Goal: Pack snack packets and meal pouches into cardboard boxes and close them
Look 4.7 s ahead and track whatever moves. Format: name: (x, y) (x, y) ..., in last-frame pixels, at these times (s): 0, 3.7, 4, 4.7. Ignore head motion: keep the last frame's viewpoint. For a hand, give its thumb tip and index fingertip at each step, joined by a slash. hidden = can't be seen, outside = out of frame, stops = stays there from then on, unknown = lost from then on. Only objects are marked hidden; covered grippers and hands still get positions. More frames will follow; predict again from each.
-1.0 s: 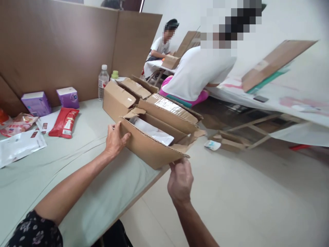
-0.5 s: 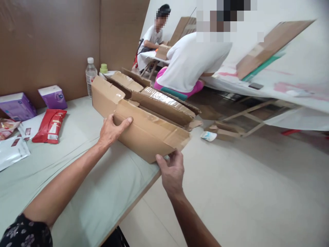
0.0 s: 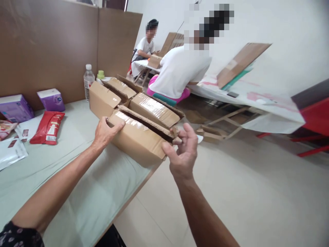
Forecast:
large taped cardboard box: (140, 137) (131, 136) stops
red snack packet: (48, 128) (83, 170) (71, 177) hidden
right hand: (160, 140)/(178, 123) (87, 166)/(93, 162) (70, 176)/(85, 171) outside

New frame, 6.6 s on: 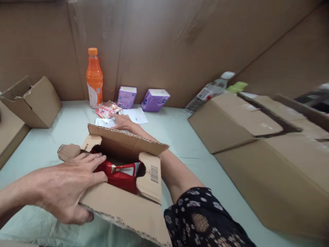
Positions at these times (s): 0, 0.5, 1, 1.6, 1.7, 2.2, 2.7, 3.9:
small taped cardboard box: (123, 180) (120, 171) (119, 171) (113, 171) (113, 171) (117, 168) (127, 162) (211, 124)
white meal pouch: (105, 123) (157, 115) (115, 170) (112, 160) (112, 160) hidden hidden hidden
left hand: (84, 213)/(102, 186) (90, 208)/(102, 189) (94, 206)/(109, 184) (70, 187)/(57, 152) (74, 184)/(71, 152) (86, 162)/(85, 144) (96, 171)/(102, 150) (137, 228)/(146, 209)
right hand: (110, 131)/(109, 118) (157, 126)/(155, 126) (138, 170)/(125, 170) (164, 163)/(153, 162) (164, 169)/(156, 167) (158, 196)/(141, 156) (153, 195)/(147, 162) (143, 169)/(140, 157)

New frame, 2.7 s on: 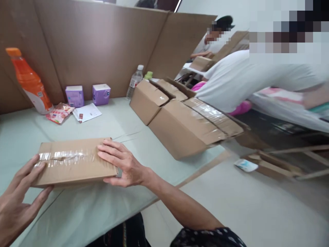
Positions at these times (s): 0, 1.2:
small taped cardboard box: (76, 162) (136, 110)
left hand: (49, 184)/(46, 161) (108, 215)/(113, 194)
right hand: (105, 180)/(97, 154) (105, 161)/(101, 152)

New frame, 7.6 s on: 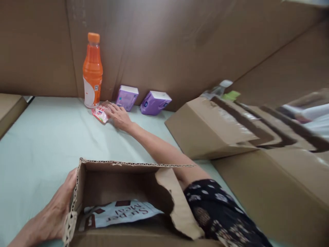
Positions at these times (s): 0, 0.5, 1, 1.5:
pink snack packet: (101, 113) (163, 108) (150, 230) (114, 221)
right hand: (112, 118)/(105, 111) (166, 116)/(160, 111) (173, 224)/(145, 216) (163, 208)/(140, 198)

